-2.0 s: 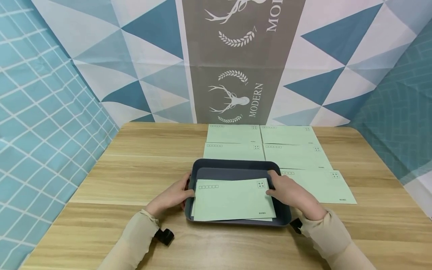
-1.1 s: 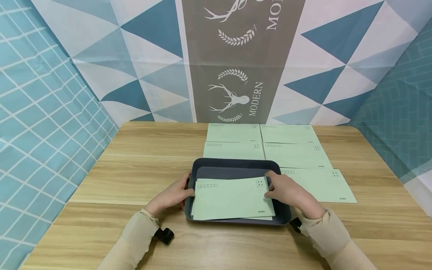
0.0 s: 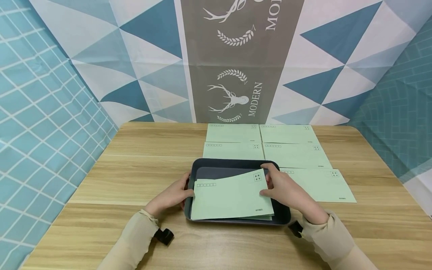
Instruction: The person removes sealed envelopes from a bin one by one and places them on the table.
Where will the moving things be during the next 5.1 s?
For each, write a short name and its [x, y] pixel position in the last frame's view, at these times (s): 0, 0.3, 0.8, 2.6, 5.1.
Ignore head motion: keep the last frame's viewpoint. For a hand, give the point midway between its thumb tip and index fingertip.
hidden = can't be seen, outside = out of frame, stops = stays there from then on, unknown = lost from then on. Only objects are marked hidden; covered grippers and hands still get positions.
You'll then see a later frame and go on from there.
light green envelope: [232, 197] [232, 194] [235, 193] [303, 197] hidden
right hand: [258, 180] [260, 184] [266, 182] [339, 184] unknown

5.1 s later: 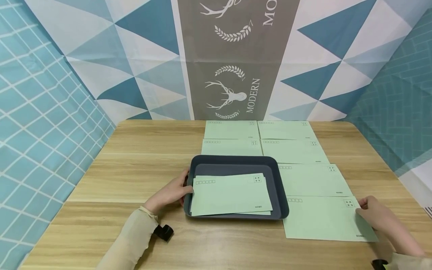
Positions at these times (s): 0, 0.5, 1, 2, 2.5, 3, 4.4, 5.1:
left hand: [189, 180] [189, 179] [189, 179] [192, 178] [197, 185] [199, 190] [199, 188] [195, 182]

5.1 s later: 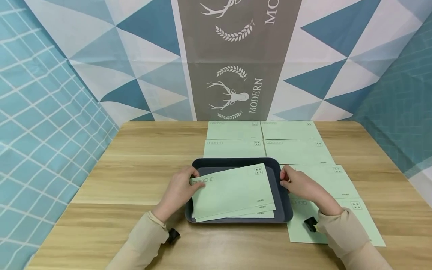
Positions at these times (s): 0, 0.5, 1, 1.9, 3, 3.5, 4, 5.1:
light green envelope: [231, 191] [227, 180] [224, 169] [225, 168] [211, 166] [200, 158] [181, 138] [174, 130]
left hand: [197, 183] [193, 172] [187, 172] [191, 168] [172, 157] [157, 150] [142, 133] [141, 125]

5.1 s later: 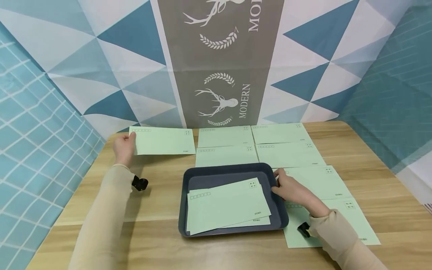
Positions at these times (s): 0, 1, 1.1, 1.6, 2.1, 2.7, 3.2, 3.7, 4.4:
light green envelope: [163, 140] [168, 138] stops
left hand: [128, 135] [134, 138] [133, 137] [136, 139] [136, 143] [137, 139] [169, 145] [191, 194] [196, 210]

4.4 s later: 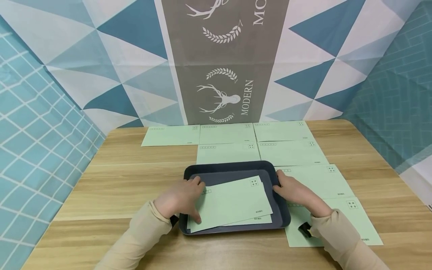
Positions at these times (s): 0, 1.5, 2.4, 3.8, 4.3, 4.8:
light green envelope: [229, 202] [231, 207] [231, 203] [194, 143] [176, 134] [167, 138]
left hand: [197, 207] [188, 210] [189, 204] [150, 130] [131, 128] [127, 138]

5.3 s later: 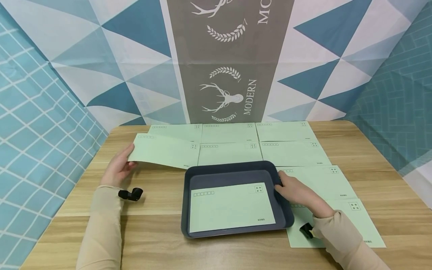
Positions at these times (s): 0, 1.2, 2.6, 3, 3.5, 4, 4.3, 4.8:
left hand: [129, 144] [130, 156] [130, 158] [130, 158] [132, 158] [137, 154] [150, 149] [180, 162]

